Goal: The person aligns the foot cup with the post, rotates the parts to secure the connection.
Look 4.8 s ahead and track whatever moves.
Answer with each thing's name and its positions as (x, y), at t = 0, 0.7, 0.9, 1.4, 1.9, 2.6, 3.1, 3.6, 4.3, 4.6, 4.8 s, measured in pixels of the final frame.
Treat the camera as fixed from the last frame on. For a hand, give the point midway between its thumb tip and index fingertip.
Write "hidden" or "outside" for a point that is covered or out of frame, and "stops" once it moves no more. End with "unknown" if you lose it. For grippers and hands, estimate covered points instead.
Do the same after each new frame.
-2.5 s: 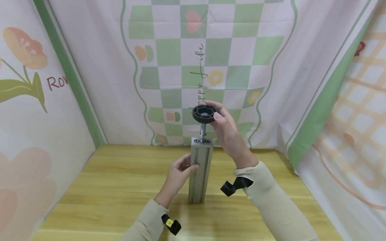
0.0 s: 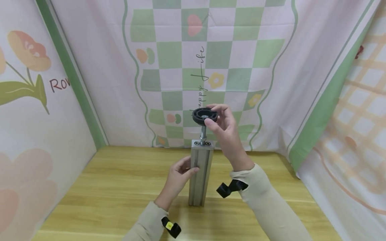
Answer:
right hand: (217, 116) (220, 105) (217, 107) (216, 112) (214, 113) (218, 105) (216, 107) (217, 112) (217, 106) (216, 109) (216, 110)

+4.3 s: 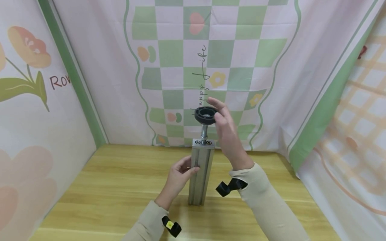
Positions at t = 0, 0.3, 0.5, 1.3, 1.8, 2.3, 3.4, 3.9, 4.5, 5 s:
right hand: (219, 106) (217, 108) (217, 109) (215, 113) (210, 112) (218, 105) (216, 113) (212, 115) (223, 104) (220, 108)

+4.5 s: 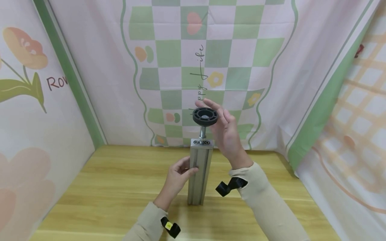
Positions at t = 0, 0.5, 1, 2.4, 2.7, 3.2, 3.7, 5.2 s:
right hand: (221, 104) (218, 109) (217, 112) (217, 109) (217, 110) (218, 117) stops

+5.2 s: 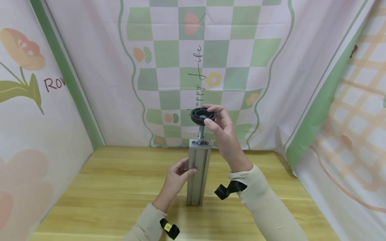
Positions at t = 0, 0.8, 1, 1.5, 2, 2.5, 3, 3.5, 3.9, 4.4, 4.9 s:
right hand: (215, 116) (218, 104) (217, 108) (216, 111) (216, 116) (215, 115) (216, 109) (218, 114) (218, 118) (217, 117) (217, 108)

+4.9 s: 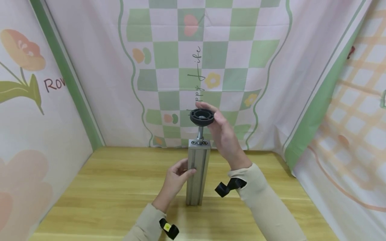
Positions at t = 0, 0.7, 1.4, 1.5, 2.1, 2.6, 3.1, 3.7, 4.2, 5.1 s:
right hand: (216, 108) (216, 113) (212, 116) (211, 116) (214, 111) (215, 115) (211, 118) (219, 109) (214, 111) (214, 118)

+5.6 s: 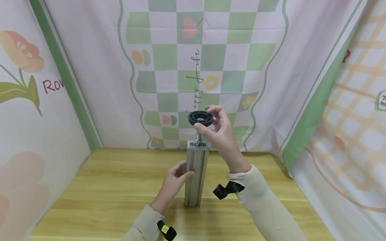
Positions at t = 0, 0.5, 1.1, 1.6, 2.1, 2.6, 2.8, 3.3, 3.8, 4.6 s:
right hand: (210, 118) (212, 111) (212, 115) (209, 118) (213, 110) (212, 111) (212, 112) (212, 116) (209, 121) (213, 112)

